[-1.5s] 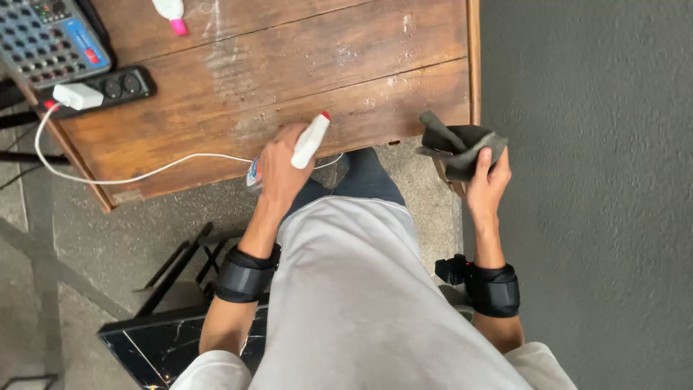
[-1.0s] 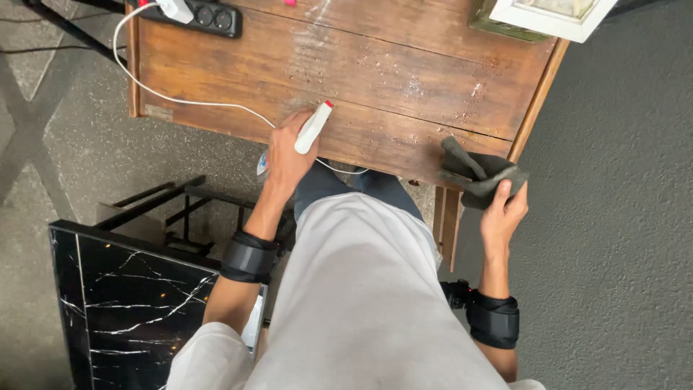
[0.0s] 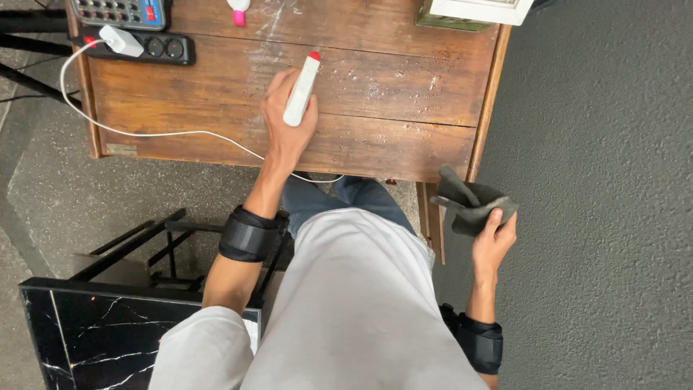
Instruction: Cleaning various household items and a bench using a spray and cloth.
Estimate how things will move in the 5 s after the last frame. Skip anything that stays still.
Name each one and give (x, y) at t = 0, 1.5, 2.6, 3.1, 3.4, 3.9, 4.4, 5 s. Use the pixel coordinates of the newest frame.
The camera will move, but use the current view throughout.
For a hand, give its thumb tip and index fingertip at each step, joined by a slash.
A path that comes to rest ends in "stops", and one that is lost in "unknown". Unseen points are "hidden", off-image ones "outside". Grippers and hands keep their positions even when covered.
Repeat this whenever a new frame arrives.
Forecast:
clear spray bottle with white trigger: (300, 95) (279, 109) (157, 100) stops
dark gray cloth: (472, 204) (464, 194) (394, 164) (332, 152) (314, 148) (342, 189) (342, 216) (342, 190)
small white bottle with pink cap: (239, 9) (239, 9) (239, 9) (239, 9) (239, 9) (239, 9) outside hidden
left hand: (308, 96)/(305, 72) (283, 111)/(281, 100) (151, 81)/(130, 72) (153, 99)/(94, 67) (180, 151)/(171, 148) (263, 40)/(230, 2) outside unknown
right hand: (499, 208)/(496, 203) (490, 197)/(489, 190) (414, 163)/(418, 158) (348, 146)/(356, 139) (328, 145)/(339, 139) (357, 192)/(365, 193) (359, 221)/(367, 221) (361, 196)/(369, 196)

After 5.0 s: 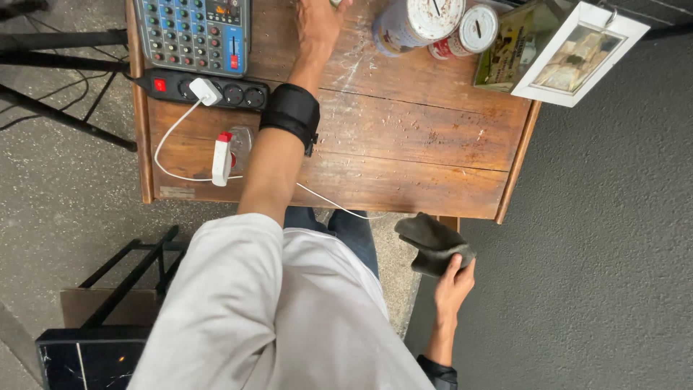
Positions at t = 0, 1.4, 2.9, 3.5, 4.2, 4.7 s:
dark gray cloth: (433, 245) (337, 139) (471, 164) (489, 130) (483, 185) (479, 200)
right hand: (459, 254)/(458, 250) (347, 172)/(338, 145) (466, 194)/(476, 171) (500, 137)/(506, 117) (488, 202)/(496, 182) (477, 221)/(492, 200)

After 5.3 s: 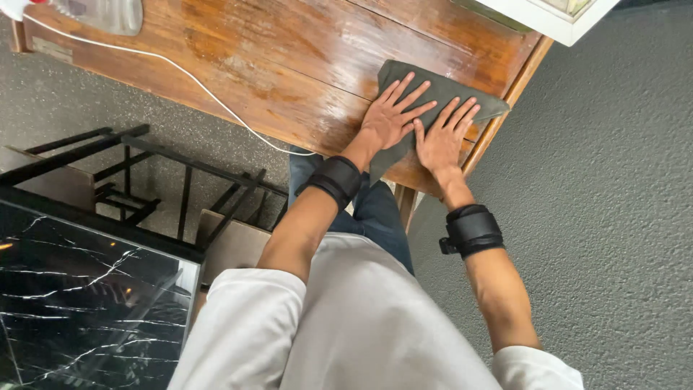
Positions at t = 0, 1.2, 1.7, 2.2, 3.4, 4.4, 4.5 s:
dark gray cloth: (429, 106) (223, 21) (239, 56) (281, 54) (320, 109) (355, 323) (381, 346)
large light blue donation can: outside outside hidden hidden outside (301, 269) (394, 266)
left hand: (417, 128)/(436, 103) (227, 51)/(224, 10) (231, 91)/(236, 55) (268, 86)/(281, 51) outside unknown
right hand: (416, 121)/(458, 101) (219, 41)/outside (227, 85)/(245, 48) (270, 80)/(298, 50) (329, 119)/(340, 103) (314, 348)/(432, 298) (343, 372)/(465, 325)

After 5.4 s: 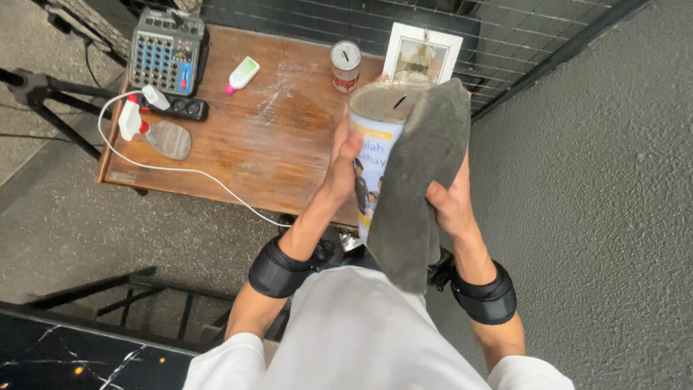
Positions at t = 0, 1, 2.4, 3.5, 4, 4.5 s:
dark gray cloth: (420, 179) (424, 198) (376, 188) (333, 189) (360, 184) (357, 163)
large light blue donation can: (381, 152) (367, 171) (344, 126) (308, 129) (293, 147) (313, 155)
left hand: (357, 139)/(376, 106) (323, 144)/(333, 112) (345, 160)/(310, 115) (322, 168)/(296, 132) (332, 178)/(289, 145) (346, 184)/(303, 144)
right hand: (432, 191)/(451, 120) (405, 174)/(408, 155) (386, 164)/(389, 158) (342, 192)/(355, 131) (385, 164)/(363, 156) (381, 196)/(369, 146)

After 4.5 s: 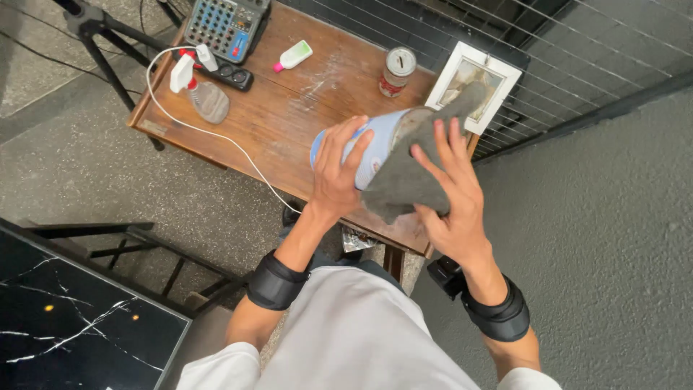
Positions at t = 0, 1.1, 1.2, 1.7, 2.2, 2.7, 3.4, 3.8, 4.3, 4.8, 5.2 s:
dark gray cloth: (412, 165) (384, 203) (385, 201) (370, 185) (354, 155) (331, 138) (294, 69) (316, 128) (375, 131) (336, 140) (316, 127)
large light blue donation can: (366, 146) (346, 145) (346, 144) (361, 128) (344, 115) (350, 93) (313, 34) (312, 47) (319, 66) (332, 63) (314, 49)
left hand: (387, 183)/(364, 134) (321, 154)/(337, 126) (323, 158)/(348, 135) (356, 161)/(337, 120) (329, 106)/(334, 103) (317, 97)/(331, 105) (295, 42)/(313, 48) (289, 66)/(310, 69) (325, 101)/(312, 74) (284, 57)/(339, 58) (264, 40)/(329, 42)
right hand: (425, 202)/(430, 151) (394, 196)/(388, 176) (394, 195)/(392, 165) (380, 167)/(403, 126) (362, 160)/(370, 129) (358, 120)/(365, 120) (299, 67)/(327, 54) (343, 117)/(345, 112) (380, 139)/(378, 128) (325, 164)/(339, 122) (306, 161)/(314, 108)

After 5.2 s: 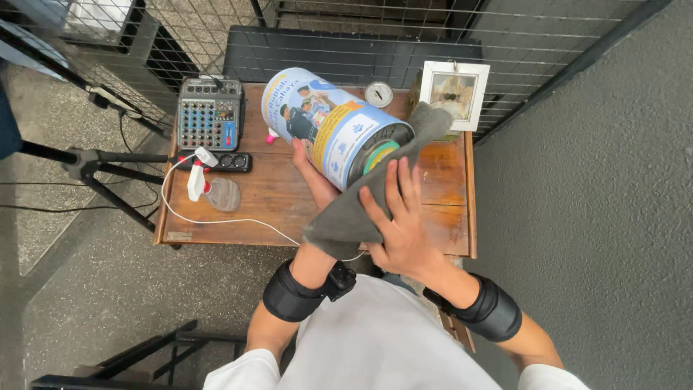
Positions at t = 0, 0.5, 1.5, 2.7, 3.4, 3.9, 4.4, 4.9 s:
dark gray cloth: (366, 195) (340, 175) (351, 139) (355, 156) (350, 165) (359, 144) (350, 173) (377, 144)
large light blue donation can: (334, 128) (292, 119) (301, 96) (327, 99) (307, 96) (333, 128) (310, 112) (328, 124)
left hand: (292, 139)/(342, 116) (263, 136)/(305, 114) (282, 129)/(311, 107) (310, 122)/(310, 86) (302, 116)/(290, 81) (297, 133)/(303, 99) (289, 128)/(288, 91) (306, 139)/(278, 88)
right hand: (365, 226)/(364, 182) (355, 187)/(353, 136) (364, 159)/(367, 110) (359, 146)/(377, 95) (355, 151)/(357, 129) (369, 119)/(377, 88) (356, 169)/(366, 131) (377, 131)/(385, 110)

